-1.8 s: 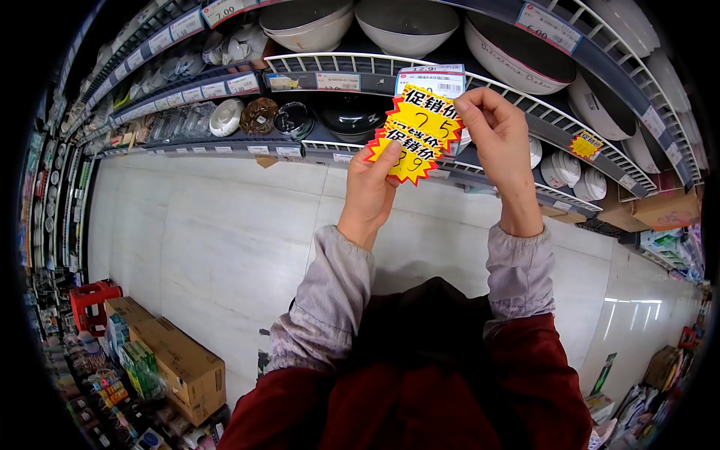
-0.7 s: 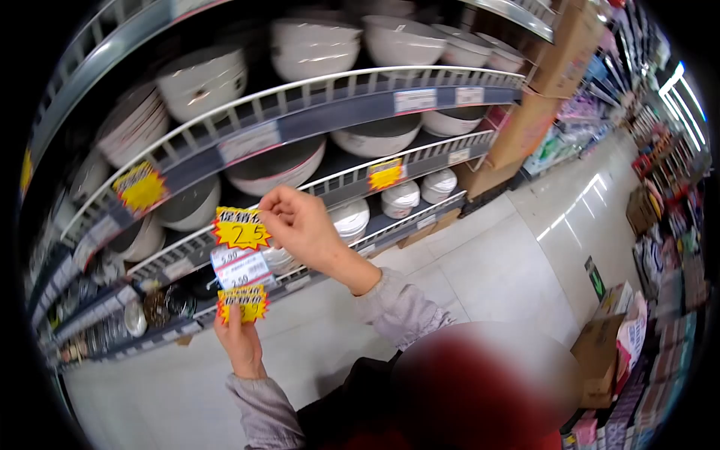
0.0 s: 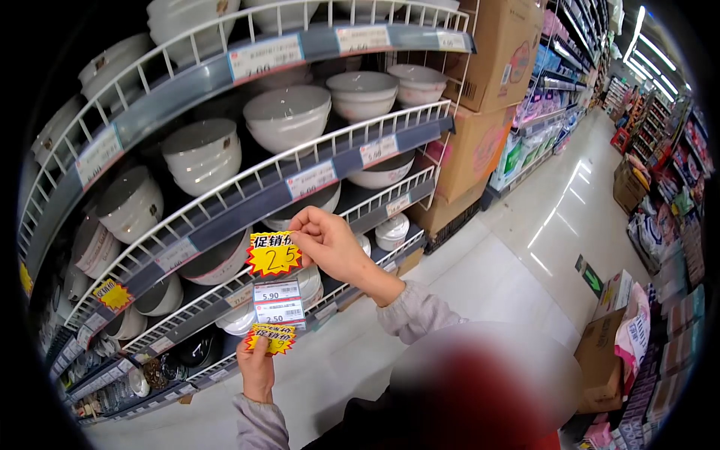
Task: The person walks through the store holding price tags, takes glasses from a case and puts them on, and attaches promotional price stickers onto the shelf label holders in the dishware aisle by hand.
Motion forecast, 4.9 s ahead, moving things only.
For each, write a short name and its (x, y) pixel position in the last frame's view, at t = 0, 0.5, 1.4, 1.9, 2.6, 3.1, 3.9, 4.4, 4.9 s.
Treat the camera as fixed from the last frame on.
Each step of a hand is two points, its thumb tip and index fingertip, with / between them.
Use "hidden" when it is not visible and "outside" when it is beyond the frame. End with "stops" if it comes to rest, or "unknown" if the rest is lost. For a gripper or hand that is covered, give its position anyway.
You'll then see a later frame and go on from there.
yellow starburst price tag marked 2.5: (273, 254) (407, 136) (349, 75) (353, 85) (356, 74) (185, 89) (101, 43) hidden hidden
yellow starburst price tag marked 18.9: (271, 340) (266, 355) (277, 377) (258, 390) (194, 422) (190, 436) (192, 449) stops
strip of white printed price labels: (278, 305) (271, 310) (274, 335) (251, 349) (173, 383) (166, 400) (167, 417) stops
left hand: (261, 337)/(263, 328) (255, 351)/(256, 340) (265, 374)/(266, 366) (253, 391)/(255, 379) (186, 425)/(187, 412) (180, 438)/(181, 424) (181, 449)/(177, 436) stops
right hand: (293, 237)/(293, 233) (434, 121)/(423, 116) (376, 56)/(368, 55) (367, 64)/(356, 61) (367, 55)/(357, 51) (205, 28)/(191, 34) unknown

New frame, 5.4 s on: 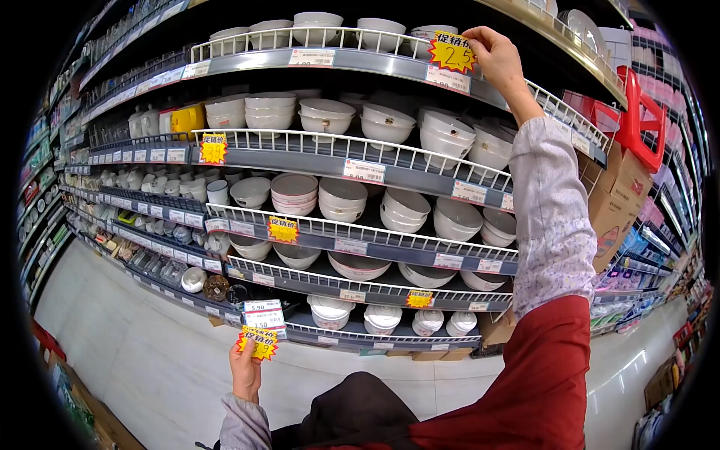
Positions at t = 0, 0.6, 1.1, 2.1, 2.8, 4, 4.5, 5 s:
yellow starburst price tag marked 2.5: (452, 53) (446, 49) (441, 52) (431, 54) (430, 55) (448, 70) hidden hidden
yellow starburst price tag marked 3.9: hidden hidden hidden hidden hidden hidden (212, 332) (199, 342)
yellow starburst price tag marked 18.9: (258, 344) (259, 345) (260, 344) (262, 343) (264, 342) (257, 337) (217, 349) (206, 359)
strip of white printed price labels: (263, 316) (265, 317) (266, 317) (268, 317) (271, 315) (263, 308) (211, 318) (194, 327)
right hand: (471, 39)/(465, 35) (461, 35)/(457, 30) (455, 38)/(450, 33) (441, 37)/(439, 32) (438, 34)/(434, 31) (467, 56)/(465, 49) (257, 318)/(253, 312) (213, 342)/(214, 339)

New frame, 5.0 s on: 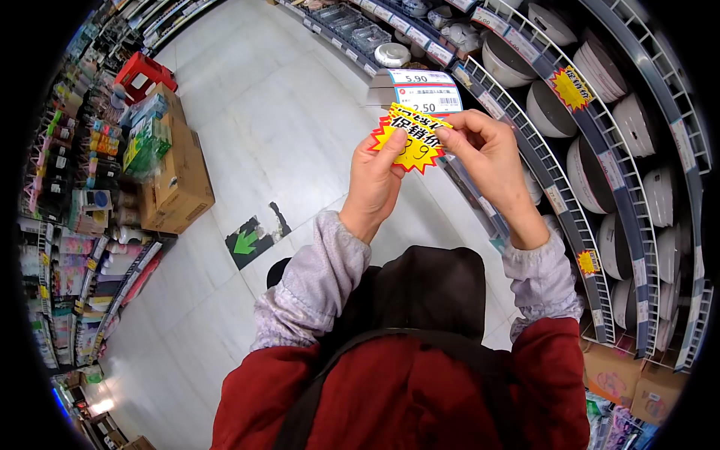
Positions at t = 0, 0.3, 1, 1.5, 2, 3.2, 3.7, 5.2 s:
yellow starburst price tag marked 3.9: (416, 119) (396, 132) (413, 143) (420, 143) (419, 142) (457, 119) (485, 102) (524, 33)
yellow starburst price tag marked 18.9: (407, 145) (390, 154) (400, 166) (405, 164) (402, 162) (408, 160) (405, 156) (397, 158)
strip of white printed price labels: (425, 97) (413, 118) (430, 115) (434, 117) (433, 117) (413, 114) (429, 129) (419, 130)
left hand: (399, 129)/(412, 120) (373, 137)/(388, 122) (388, 147)/(404, 135) (394, 147)/(408, 138) (392, 149)/(405, 143) (402, 148)/(413, 142) (399, 143)/(410, 137) (388, 142)/(399, 138)
right hand: (441, 134)/(441, 130) (448, 116)/(450, 120) (454, 104)/(453, 114) (458, 108)/(456, 120) (458, 111)/(456, 126) (478, 114)/(476, 118) (506, 95)/(503, 99) (541, 33)/(548, 34)

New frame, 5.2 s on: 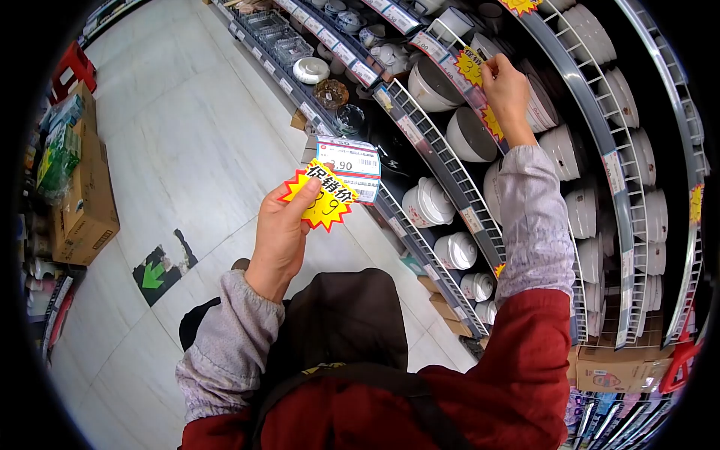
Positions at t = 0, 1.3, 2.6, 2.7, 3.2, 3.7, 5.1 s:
yellow starburst price tag marked 3.9: (471, 66) (466, 74) (475, 87) (475, 87) hidden hidden hidden
yellow starburst price tag marked 18.9: (322, 197) (327, 190) (348, 199) (347, 200) (367, 220) (418, 243) (421, 248)
strip of white printed price labels: (348, 165) (356, 162) (366, 162) (365, 162) (387, 183) (394, 214) (394, 213)
left hand: (313, 180)/(324, 173) (318, 174)/(333, 166) (330, 191)/(346, 175) (330, 192)/(345, 173) (351, 208)/(365, 189) (371, 220)/(379, 206) (366, 215)/(380, 201)
right hand: (484, 65)/(491, 67) (471, 90)/(475, 86) (377, 194)/(371, 184) (375, 199)/(370, 187) (391, 226)/(390, 212) (431, 247)/(432, 237) (437, 245)/(434, 238)

